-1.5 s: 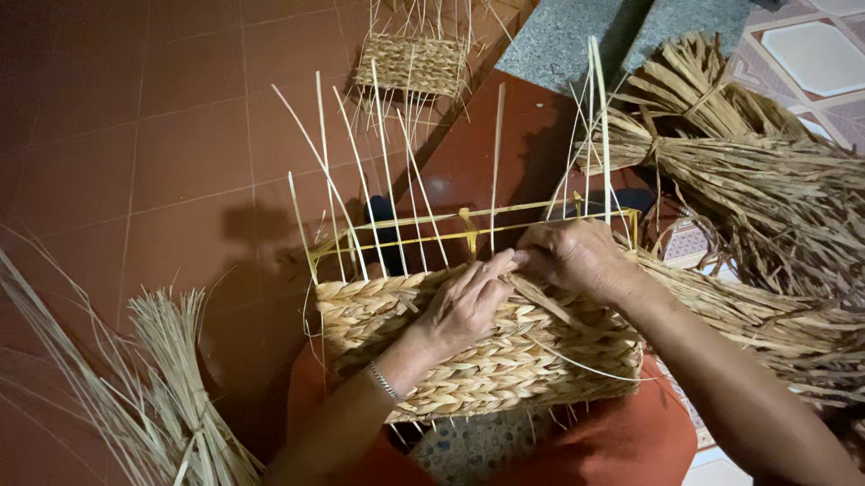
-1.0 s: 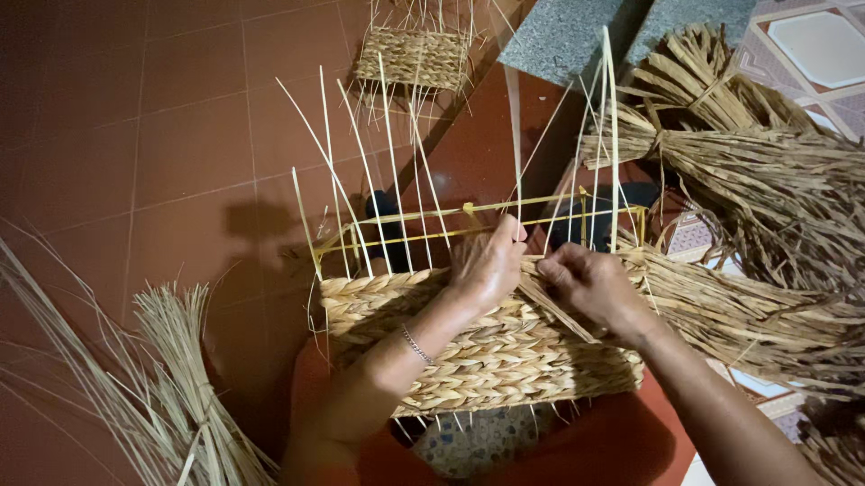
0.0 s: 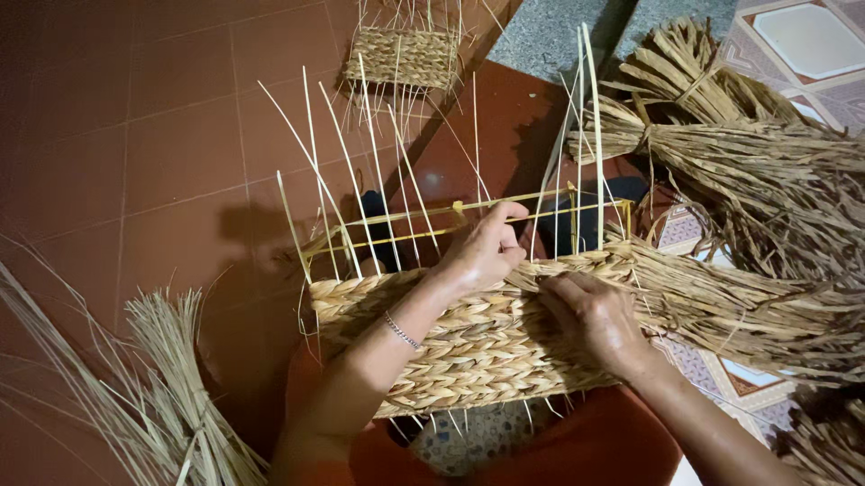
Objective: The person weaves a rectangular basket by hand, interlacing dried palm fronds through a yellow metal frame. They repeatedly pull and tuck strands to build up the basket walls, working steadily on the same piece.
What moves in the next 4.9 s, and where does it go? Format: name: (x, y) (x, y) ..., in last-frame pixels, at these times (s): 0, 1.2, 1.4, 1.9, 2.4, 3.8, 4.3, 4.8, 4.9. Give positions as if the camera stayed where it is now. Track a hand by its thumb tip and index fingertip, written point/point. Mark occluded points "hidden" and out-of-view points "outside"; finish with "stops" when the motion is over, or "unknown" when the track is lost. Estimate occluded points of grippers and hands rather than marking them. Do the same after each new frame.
dried palm strand: hidden hidden hidden hidden hidden (632, 281) (665, 247) (573, 302) (570, 302)
left hand: (511, 253)/(520, 213) (502, 267)/(535, 253) (552, 271)/(528, 263) (523, 264)/(518, 263) (513, 246)/(515, 248) (515, 260)/(514, 256) (512, 259)/(511, 255) (571, 311)/(572, 293) (559, 294)/(560, 291)
right hand: (548, 290)/(545, 281) (544, 252)/(536, 242) (553, 245)/(558, 231) (536, 252)/(562, 249) (589, 262)/(594, 267) (622, 277)/(626, 265) (675, 250)/(665, 246) (584, 318)/(577, 289) (570, 334)/(572, 292)

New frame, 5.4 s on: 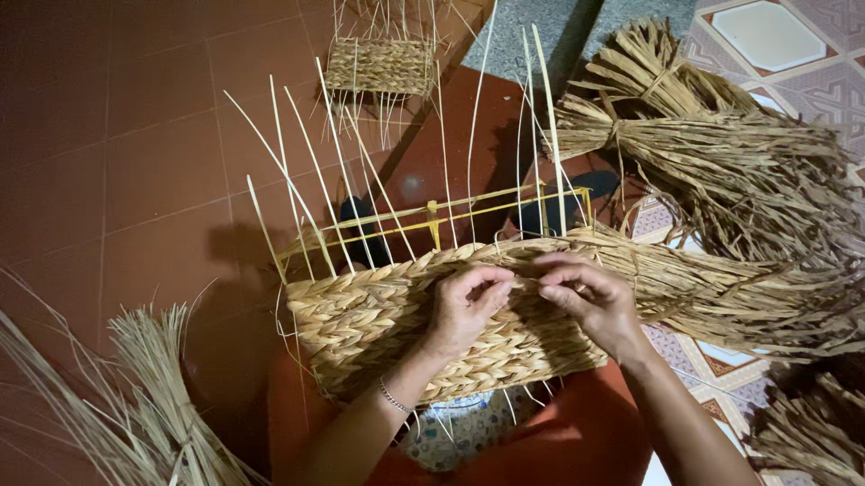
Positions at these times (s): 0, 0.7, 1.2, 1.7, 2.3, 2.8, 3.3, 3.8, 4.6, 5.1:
dried palm strand: (527, 281) (525, 300) (547, 242) (509, 256) hidden hidden hidden hidden hidden hidden
left hand: (508, 288)/(511, 276) (511, 300)/(515, 289) (495, 249)/(495, 232) (495, 266)/(486, 273) (491, 234)/(486, 205) (507, 239)/(523, 229) (533, 244)/(520, 245) (506, 235)/(507, 243) (508, 249)/(508, 238) (515, 243)/(514, 232)
right hand: (546, 293)/(541, 285) (532, 313)/(533, 302) (579, 241)/(570, 232) (519, 248)/(527, 244) (564, 274)/(557, 259) (581, 232)/(577, 227) (575, 232)/(571, 232) (543, 244)/(570, 245) (616, 298)/(611, 279) (618, 290)/(607, 270)

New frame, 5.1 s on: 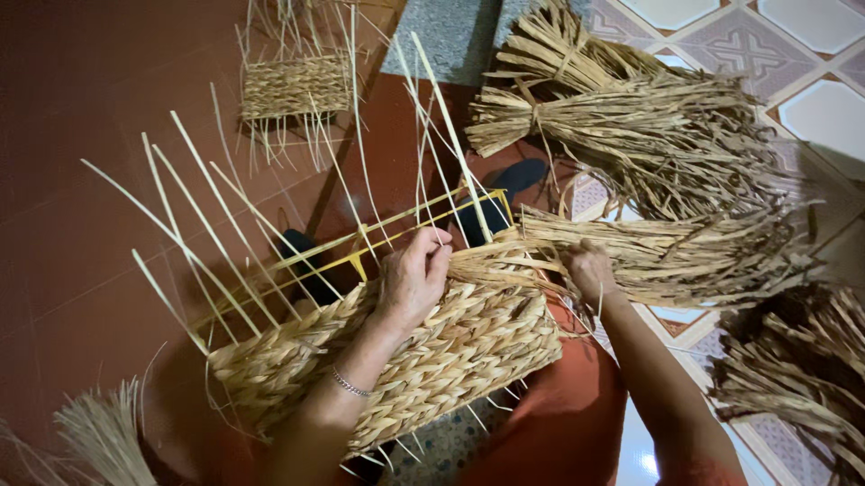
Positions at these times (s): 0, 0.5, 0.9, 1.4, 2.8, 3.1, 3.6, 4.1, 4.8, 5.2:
dried palm strand: (584, 250) (667, 132) (469, 246) hidden hidden hidden hidden hidden hidden hidden
left hand: (447, 246)/(444, 235) (449, 251)/(446, 248) (448, 261)/(443, 269) (452, 250)/(449, 254) (489, 236)/(481, 238) (472, 247)/(474, 246) (460, 228)/(452, 198) (481, 226)/(487, 224) (509, 228)/(496, 232) (490, 237)/(486, 238)
right hand: (568, 265)/(554, 248) (674, 145)/(676, 144) (478, 246)/(493, 242) (467, 242)/(478, 236) (519, 219)/(512, 217) (494, 224)/(512, 212) (519, 234)/(546, 222) (553, 262)/(543, 240) (535, 202)/(528, 199) (504, 221)/(520, 197)

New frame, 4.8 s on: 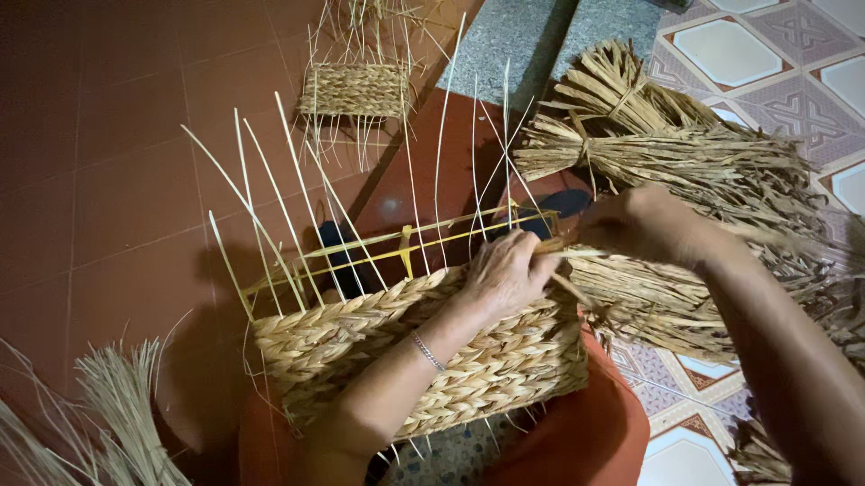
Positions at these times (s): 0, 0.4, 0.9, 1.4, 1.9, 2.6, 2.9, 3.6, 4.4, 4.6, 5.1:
left hand: (552, 258)/(537, 260) (531, 263)/(527, 263) (524, 237)/(510, 199) (526, 255)/(548, 236) (533, 246)/(537, 244) (538, 232)/(527, 228) (540, 232)/(527, 219) (574, 248)/(542, 268) (342, 356)/(342, 348) (331, 370)/(334, 362) (419, 360)/(426, 357)
right hand: (583, 236)/(576, 233) (547, 250)/(565, 229) (573, 260)/(593, 249) (623, 296)/(611, 276) (590, 222)/(592, 217) (569, 242)/(573, 244) (565, 246)/(549, 227) (558, 254)/(536, 228) (566, 228)/(570, 246) (633, 197)/(616, 207) (681, 187)/(674, 186)

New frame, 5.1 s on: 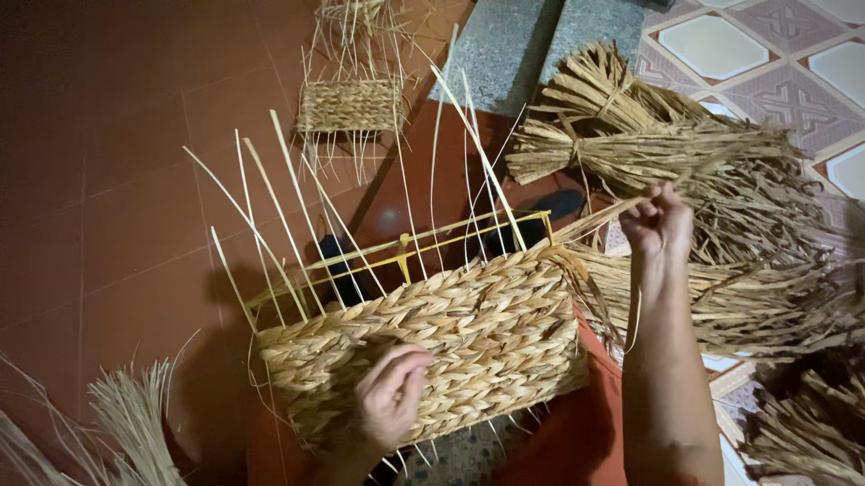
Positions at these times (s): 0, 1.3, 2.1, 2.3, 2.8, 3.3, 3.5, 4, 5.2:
left hand: (423, 365)/(430, 362) (520, 231)/(527, 233) (549, 260)/(550, 239) (537, 223)/(537, 221) (533, 225)/(526, 242) (534, 227)/(530, 242) (532, 225)/(525, 200) (500, 220)/(522, 232) (520, 239)/(533, 219)
right hand: (674, 181)/(666, 180) (577, 271)/(604, 250) (597, 246)/(582, 234) (572, 217)/(550, 212) (575, 241)/(562, 232) (554, 270)/(561, 240) (528, 256)/(544, 228) (559, 236)/(561, 250) (546, 223)/(530, 222)

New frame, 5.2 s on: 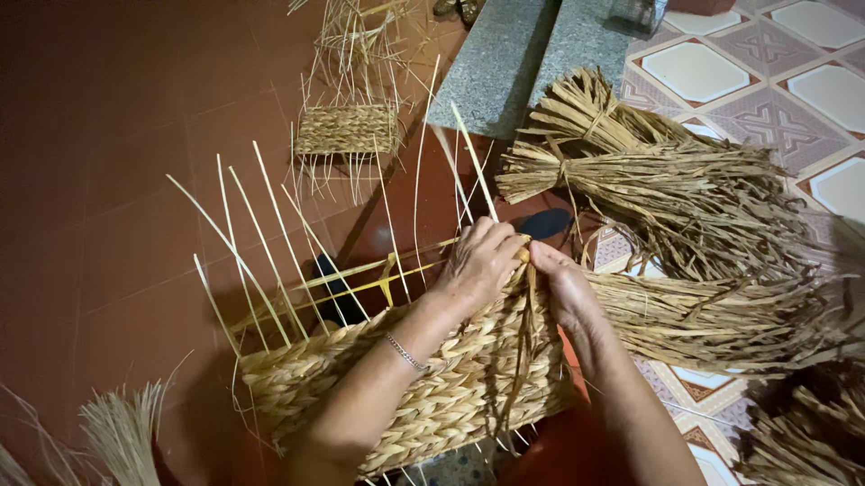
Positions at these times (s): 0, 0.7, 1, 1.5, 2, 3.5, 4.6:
woven basket on yellow metal frame: (408, 370) (406, 372) (404, 367) (409, 361) (408, 359) (419, 357) (410, 360)
left hand: (508, 260)/(520, 240) (535, 255)/(537, 255) (539, 254)/(557, 238) (510, 287)/(527, 264) (496, 356)/(495, 336) (275, 329)/(259, 323) (537, 308)/(525, 308)
right hand: (535, 244)/(519, 242) (538, 251)/(529, 242) (537, 246)/(527, 247) (540, 250)/(531, 238) (538, 241)/(529, 241) (578, 274)/(575, 259) (549, 267)/(549, 264)

